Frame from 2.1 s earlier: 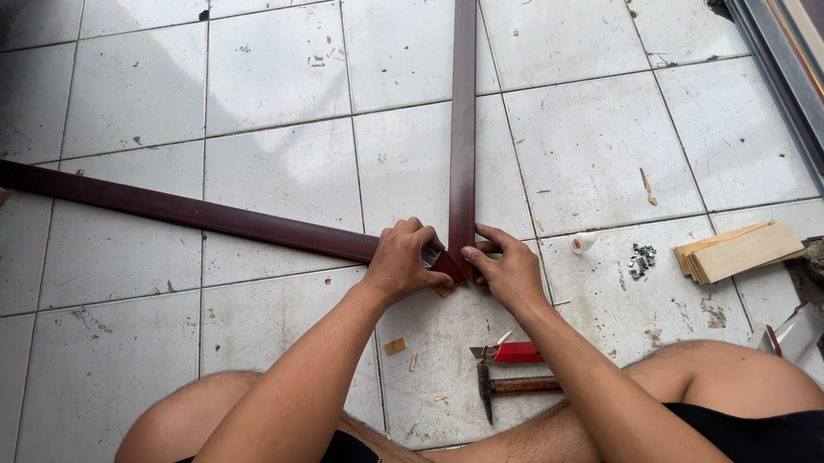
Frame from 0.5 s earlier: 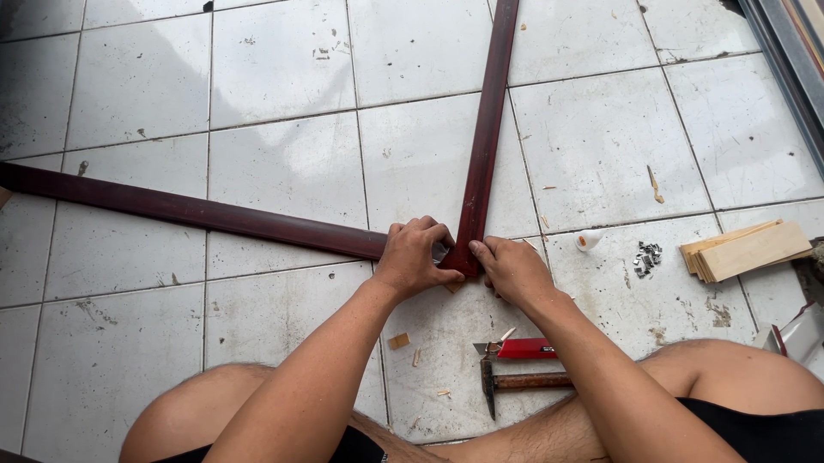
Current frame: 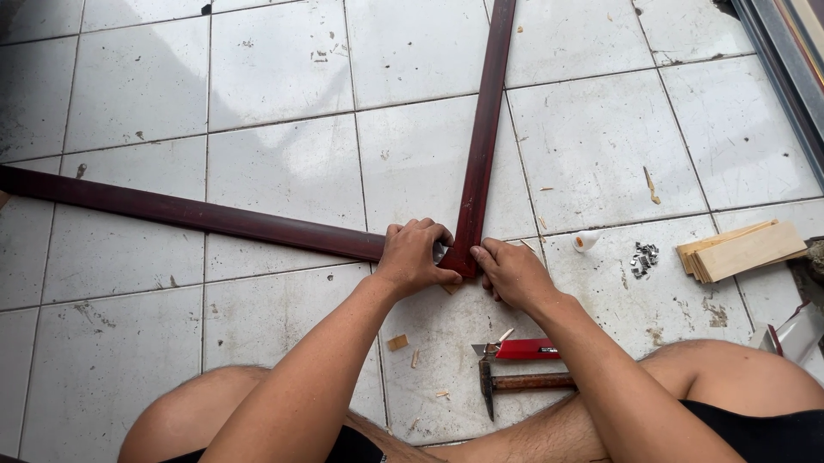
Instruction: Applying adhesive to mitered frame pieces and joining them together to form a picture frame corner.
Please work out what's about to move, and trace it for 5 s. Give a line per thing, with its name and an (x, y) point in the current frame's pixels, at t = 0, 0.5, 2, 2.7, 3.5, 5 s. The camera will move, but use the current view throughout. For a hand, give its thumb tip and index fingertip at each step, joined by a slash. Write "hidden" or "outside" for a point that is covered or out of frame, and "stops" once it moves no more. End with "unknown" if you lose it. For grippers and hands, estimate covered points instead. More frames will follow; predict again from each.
left hand: (457, 280)/(451, 247) (456, 279)/(448, 247) (457, 278)/(449, 249) (458, 276)/(451, 248) (458, 278)/(450, 248) (457, 282)/(481, 241)

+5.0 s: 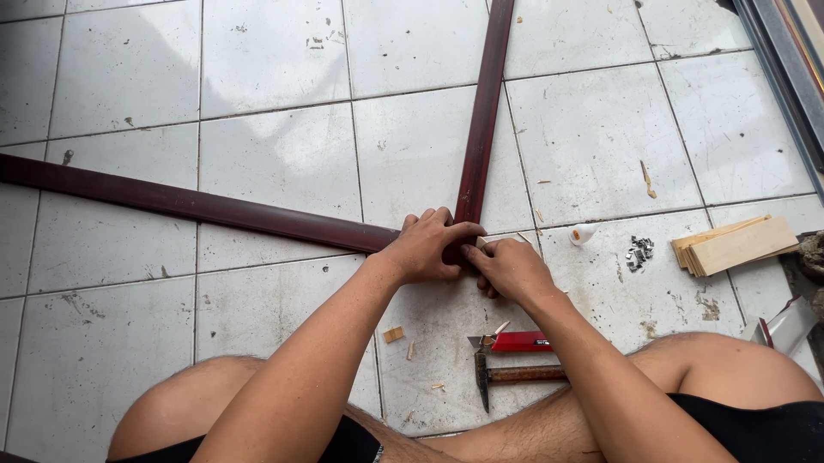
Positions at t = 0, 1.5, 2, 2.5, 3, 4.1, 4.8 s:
left hand: (455, 270)/(480, 230) (473, 267)/(453, 241) (468, 267)/(462, 227) (468, 268)/(466, 224) (468, 269)/(468, 223) (466, 272)/(486, 231) (466, 271)/(483, 235)
right hand: (467, 252)/(479, 279) (480, 242)/(494, 275) (482, 246)/(490, 277) (484, 248)/(490, 278) (482, 246)/(490, 275) (482, 249)/(491, 274) (479, 256)/(485, 285)

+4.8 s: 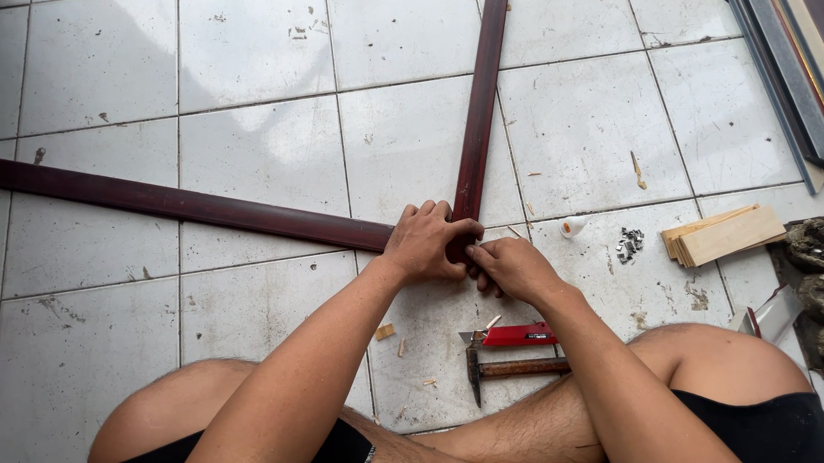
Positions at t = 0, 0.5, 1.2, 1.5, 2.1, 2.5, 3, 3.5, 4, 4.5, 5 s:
right hand: (471, 252)/(478, 282) (470, 252)/(479, 282) (476, 252)/(481, 284) (471, 258)/(477, 288) (470, 265)/(477, 270) stops

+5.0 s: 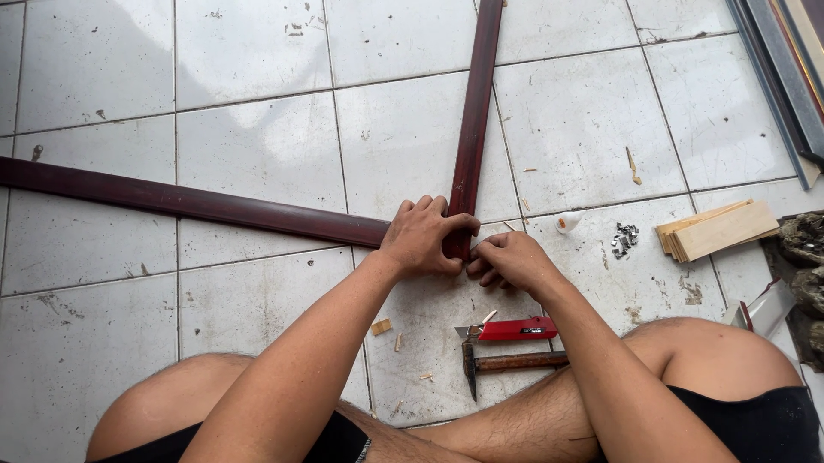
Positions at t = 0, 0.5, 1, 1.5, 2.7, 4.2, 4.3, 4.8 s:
small white glue bottle: (568, 223) (568, 223) (568, 223) hidden (506, 278) (493, 281) stops
right hand: (478, 252)/(474, 262) (465, 261)/(475, 266) (471, 254)/(475, 262) (537, 243)/(533, 244) (507, 292)/(506, 269) (497, 298)/(505, 293) stops

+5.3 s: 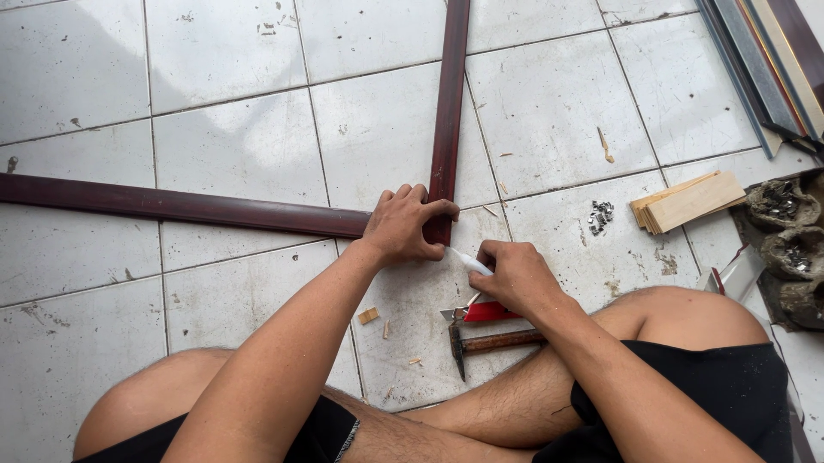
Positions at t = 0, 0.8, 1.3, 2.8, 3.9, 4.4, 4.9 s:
small white glue bottle: (472, 264) (472, 263) (472, 262) (471, 262) (524, 200) stops
right hand: (476, 276)/(485, 273) (475, 277)/(484, 273) (471, 272)/(482, 271) (471, 271)/(481, 272) (459, 261)/(471, 247) (468, 247)/(471, 243) (464, 269)/(464, 260)

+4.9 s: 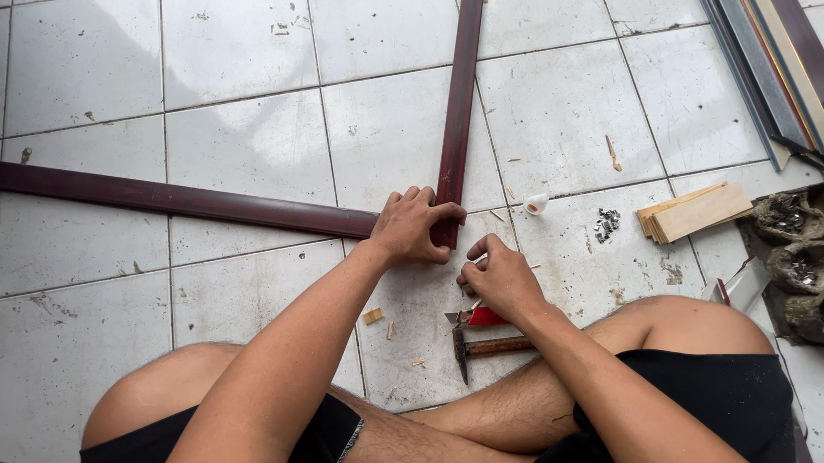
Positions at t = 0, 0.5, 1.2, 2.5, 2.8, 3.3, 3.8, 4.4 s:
dark red mitered frame strip: (457, 114) (454, 116) (455, 119) (460, 97) (460, 97) (460, 97) (466, 99) (475, 106)
left hand: (443, 253)/(460, 217) (442, 254)/(456, 221) (452, 257)/(451, 252) (418, 215)/(400, 213) (400, 210)/(392, 216) (406, 243)/(403, 207) (414, 245)/(408, 209) (364, 225)/(337, 251)
right hand: (473, 271)/(473, 262) (486, 226)/(487, 260) (487, 225)/(486, 258) (478, 211)/(466, 197) (477, 211)/(468, 199) (476, 212)/(468, 201) (481, 188)/(474, 187) (479, 184)/(463, 184)

